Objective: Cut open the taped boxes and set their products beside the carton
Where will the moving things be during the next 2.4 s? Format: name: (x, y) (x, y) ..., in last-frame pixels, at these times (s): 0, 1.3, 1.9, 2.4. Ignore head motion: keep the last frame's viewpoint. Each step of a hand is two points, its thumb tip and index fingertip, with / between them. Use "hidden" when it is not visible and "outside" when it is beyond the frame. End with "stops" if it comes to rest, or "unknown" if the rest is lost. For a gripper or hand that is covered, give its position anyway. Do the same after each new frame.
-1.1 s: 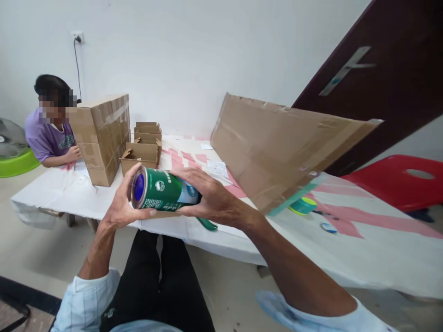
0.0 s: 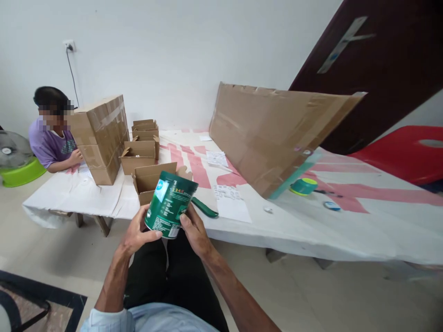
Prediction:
green can: (170, 205) (156, 156) (154, 161) (158, 138)
left hand: (162, 232)/(157, 207) (148, 157)/(154, 155) (149, 156)/(153, 161) (150, 144)/(154, 136)
right hand: (179, 212)/(173, 198) (169, 152)/(164, 142) (166, 154)/(158, 152) (175, 138)/(172, 118)

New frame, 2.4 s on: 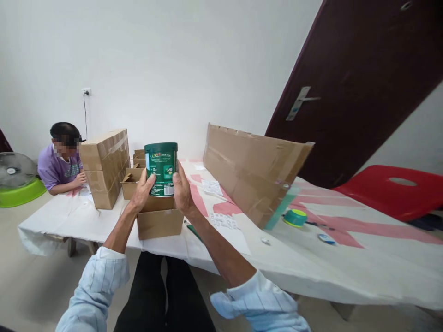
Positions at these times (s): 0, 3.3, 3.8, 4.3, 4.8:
green can: (161, 170) (147, 181) stops
small open cardboard box: (160, 219) (165, 229) (179, 215) (175, 217) (136, 219)
left hand: (154, 174)/(157, 167) (141, 214)/(140, 214) (162, 226)/(150, 201) (155, 232)/(147, 208) (130, 229)/(130, 224)
right hand: (175, 171)/(172, 154) (178, 243)/(179, 236) (187, 232)/(185, 227) (181, 234)/(181, 229) (162, 243)/(162, 224)

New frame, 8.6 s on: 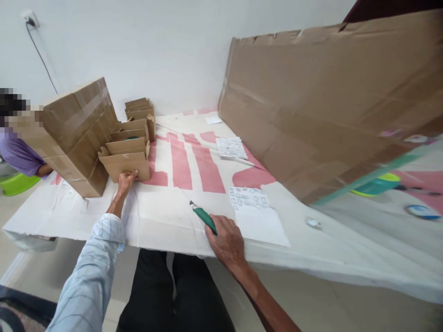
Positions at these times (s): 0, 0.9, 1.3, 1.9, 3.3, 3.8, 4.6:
green utility knife: (204, 218) (200, 206) (199, 206) (196, 208) (201, 214) stops
right hand: (208, 224)/(206, 216) (207, 216)/(205, 207) (206, 216)/(205, 208) (215, 222)/(207, 214) (268, 210)/(260, 201) (268, 211)/(261, 209) (275, 210)/(265, 207)

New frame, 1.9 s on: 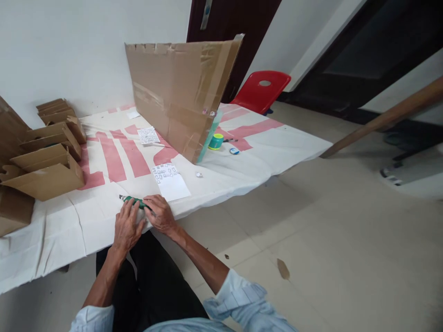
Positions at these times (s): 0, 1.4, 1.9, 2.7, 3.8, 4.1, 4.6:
left hand: (141, 218)/(140, 203) (172, 217)/(178, 208) (173, 217)/(179, 208) (173, 217)/(178, 208) (173, 219)/(178, 208) (172, 219)/(177, 209) (172, 219)/(175, 211)
right hand: (145, 206)/(139, 202) (178, 182)/(173, 178) (178, 183)/(175, 183) (181, 181)/(177, 180) (181, 188)/(178, 184) (181, 189)/(178, 186) (175, 183)/(170, 179)

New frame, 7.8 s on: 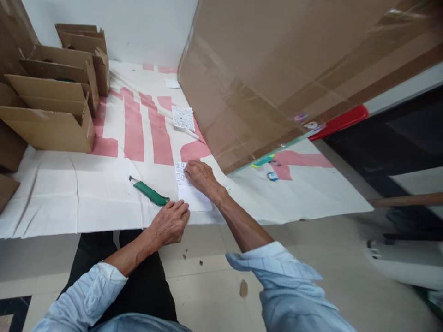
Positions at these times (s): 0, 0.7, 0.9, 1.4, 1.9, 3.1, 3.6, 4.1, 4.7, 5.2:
small thin pen: hidden (197, 165) (194, 165) (192, 168) (201, 163) (192, 165) (208, 158) (206, 161) (202, 201) hidden
right hand: (186, 171)/(186, 176) (193, 167)/(188, 167) (191, 168)/(187, 169) (188, 171)/(186, 171) (197, 164)/(193, 166) (192, 168)/(188, 169) (197, 156)/(201, 163) (199, 158)/(199, 165) (199, 196)/(192, 195) (196, 206)/(188, 201)

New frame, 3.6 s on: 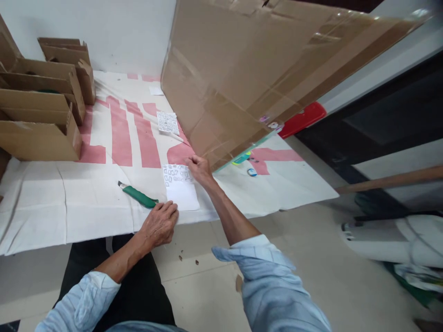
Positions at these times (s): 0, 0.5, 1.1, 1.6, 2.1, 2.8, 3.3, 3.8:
small thin pen: (192, 160) (190, 163) (190, 202) hidden hidden hidden hidden hidden
left hand: (172, 225)/(178, 217) (171, 225)/(177, 217) (171, 225)/(177, 215) (168, 227)/(174, 217) (161, 247)/(171, 230) (145, 280)/(151, 260) (46, 265)/(49, 251) unknown
right hand: (182, 159)/(187, 166) (183, 161)/(184, 168) (186, 198)/(180, 197) (185, 207)/(177, 203) (181, 209)/(176, 203) (179, 215)/(177, 207) (136, 211)/(136, 201) (136, 205)/(134, 195)

